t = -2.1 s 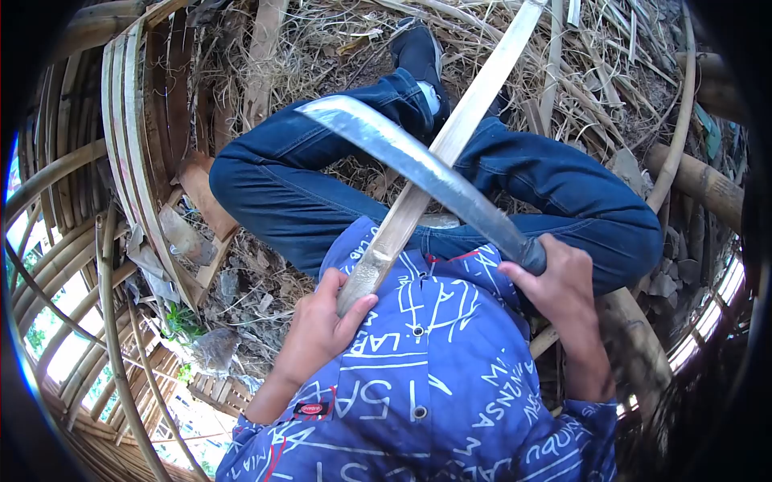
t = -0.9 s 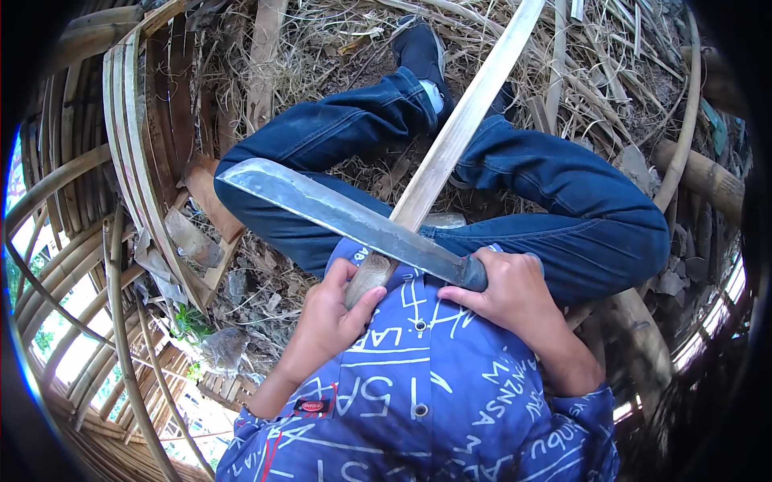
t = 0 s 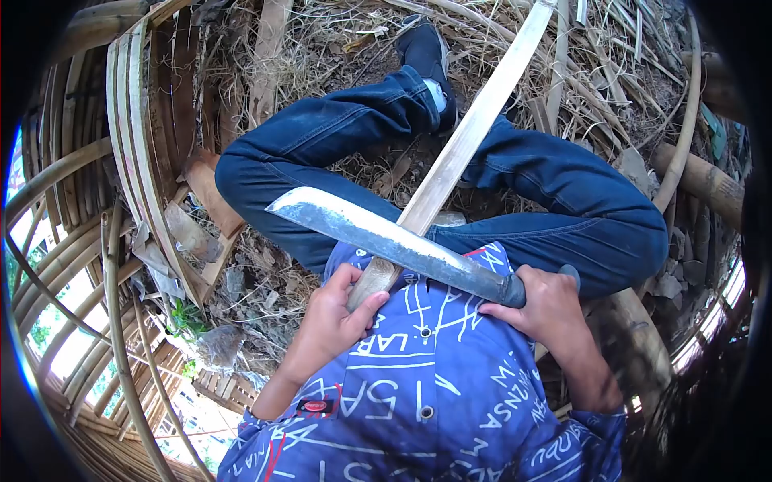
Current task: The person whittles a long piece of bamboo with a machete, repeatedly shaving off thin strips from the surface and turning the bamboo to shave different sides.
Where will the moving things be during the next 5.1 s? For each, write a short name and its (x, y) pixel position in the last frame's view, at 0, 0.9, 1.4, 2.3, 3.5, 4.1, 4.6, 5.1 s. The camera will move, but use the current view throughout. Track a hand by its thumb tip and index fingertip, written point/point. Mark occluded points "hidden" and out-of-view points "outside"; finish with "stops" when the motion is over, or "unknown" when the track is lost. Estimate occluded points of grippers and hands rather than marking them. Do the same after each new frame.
steel machete with dark handle: (410, 252) (424, 256) (442, 164) (387, 214) (393, 199) (359, 222) (388, 196) (417, 172)
right hand: (480, 312)/(523, 281) (490, 310)/(535, 288) (487, 230)/(534, 223) (446, 271)/(494, 252) (452, 256)/(500, 239) (438, 276)/(481, 250) (457, 256)/(502, 233) (481, 235)/(527, 218)

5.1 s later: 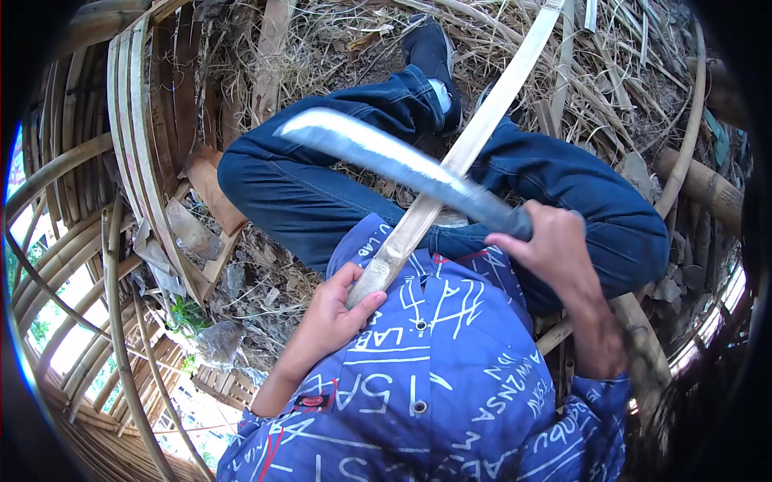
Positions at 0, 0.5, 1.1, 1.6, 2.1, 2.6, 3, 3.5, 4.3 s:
steel machete with dark handle: (422, 174) (399, 162) (376, 238) (452, 170) (365, 240) (416, 171) (437, 150) (398, 157) (458, 111)
left hand: (382, 291)/(371, 285) (381, 293)/(369, 278) (388, 292)/(379, 264) (379, 291)/(367, 283) (389, 284)/(377, 263) (381, 289)/(369, 278) (380, 295)/(366, 285) (379, 294)/(367, 283) (378, 290)/(364, 279)
right hand: (485, 239)/(530, 222) (475, 250)/(516, 236) (440, 291)/(489, 265) (504, 245)/(547, 239) (432, 296)/(480, 270) (481, 241)/(521, 230) (497, 217)/(539, 212) (470, 241)/(510, 230) (511, 178)/(548, 182)

